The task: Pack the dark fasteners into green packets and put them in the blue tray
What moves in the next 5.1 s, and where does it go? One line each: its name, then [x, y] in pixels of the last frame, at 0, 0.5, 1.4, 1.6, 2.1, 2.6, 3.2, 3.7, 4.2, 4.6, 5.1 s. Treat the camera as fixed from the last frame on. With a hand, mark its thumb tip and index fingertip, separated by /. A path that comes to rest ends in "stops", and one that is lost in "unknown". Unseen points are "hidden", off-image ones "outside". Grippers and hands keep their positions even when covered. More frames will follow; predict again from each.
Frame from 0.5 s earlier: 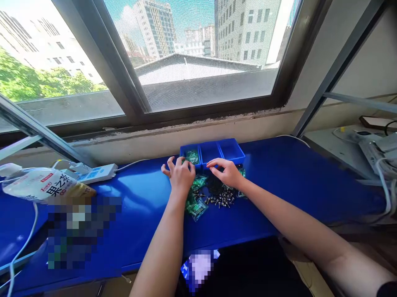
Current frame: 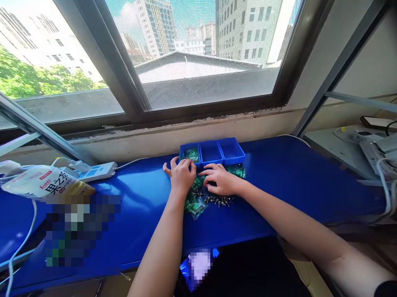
small green packet: hidden [197, 174] [206, 163] [205, 162] [205, 159] [206, 161] [206, 160] [206, 162] stops
left hand: [193, 163]/[195, 164] [187, 161]/[190, 162] [200, 164]/[200, 163] [198, 162]/[197, 161] [196, 164]/[198, 162] [201, 164]/[196, 160] stops
right hand: [208, 186]/[206, 189] [205, 184]/[196, 175] [212, 165]/[209, 156] [213, 162]/[211, 159] [215, 161]/[211, 160] [214, 160]/[214, 159] [213, 161]/[213, 158] [211, 164]/[211, 160] stops

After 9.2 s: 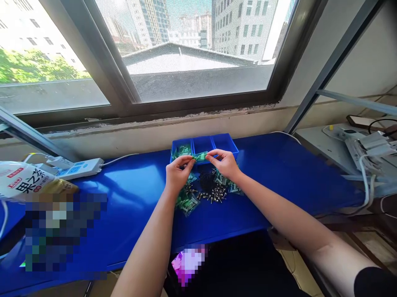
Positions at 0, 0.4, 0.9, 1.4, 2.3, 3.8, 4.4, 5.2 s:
small green packet: [200, 157] [201, 156] [200, 155] [199, 154] [199, 156] [194, 153] [183, 147] [184, 151]
left hand: [196, 161]/[193, 158] [196, 161]/[194, 158] [195, 160]/[192, 157] [191, 160]/[193, 157] [193, 160]/[189, 154] [187, 153]/[185, 152] [181, 141]/[178, 144] [175, 138]/[176, 140]
right hand: [205, 157]/[206, 157] [207, 155]/[207, 155] [207, 155]/[207, 154] [205, 157]/[206, 155] [206, 156]/[207, 155] [209, 154]/[206, 150] [208, 156]/[204, 155] [200, 180]/[197, 182]

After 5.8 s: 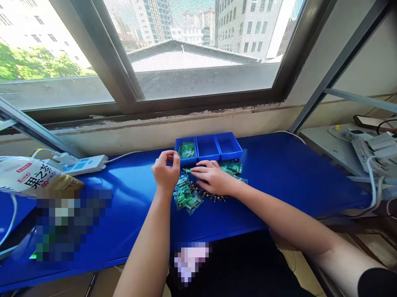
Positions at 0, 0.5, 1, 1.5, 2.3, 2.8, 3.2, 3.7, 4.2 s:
small green packet: [189, 172] [203, 163] [202, 159] [200, 159] [200, 157] [199, 154] [201, 157] stops
left hand: [176, 155]/[176, 155] [198, 161]/[197, 162] [198, 162]/[196, 161] [196, 160]/[194, 160] [192, 158]/[195, 157] [196, 160]/[190, 158] [197, 161]/[195, 159] stops
right hand: [197, 182]/[189, 175] [207, 161]/[205, 149] [207, 158]/[206, 155] [206, 160]/[206, 157] [209, 156]/[206, 155] [207, 158]/[210, 156] [207, 158]/[207, 157] stops

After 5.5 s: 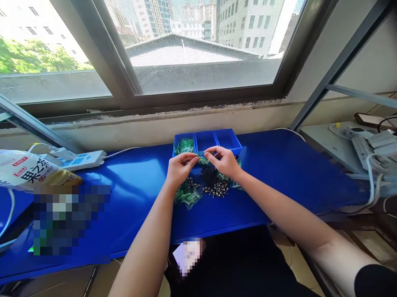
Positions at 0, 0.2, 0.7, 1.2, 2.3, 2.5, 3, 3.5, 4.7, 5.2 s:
right hand: [204, 155]/[204, 153] [204, 157]/[204, 157] [203, 159]/[203, 155] [204, 157]/[205, 157] [207, 154]/[210, 150] [204, 157]/[206, 152] [207, 152]/[210, 147] [206, 154]/[206, 150] stops

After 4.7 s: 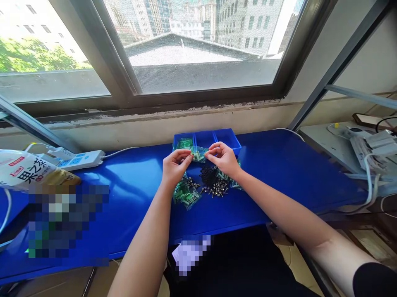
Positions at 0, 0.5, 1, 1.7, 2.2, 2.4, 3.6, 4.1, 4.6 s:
small green packet: [198, 154] [199, 153] [200, 154] [198, 153] [196, 153] [198, 152] [183, 144] stops
left hand: [194, 156]/[191, 152] [195, 157]/[191, 153] [196, 157]/[193, 154] [193, 156]/[192, 153] [189, 153]/[191, 153] [194, 157]/[191, 155] [175, 146]/[173, 143] [173, 135]/[173, 133] [179, 135]/[175, 137]
right hand: [205, 155]/[210, 151] [205, 155]/[208, 150] [205, 155]/[207, 149] [204, 155]/[203, 151] [208, 155]/[203, 154] [207, 155]/[204, 154] [207, 156]/[201, 152] [208, 156]/[202, 155] [208, 156]/[202, 155]

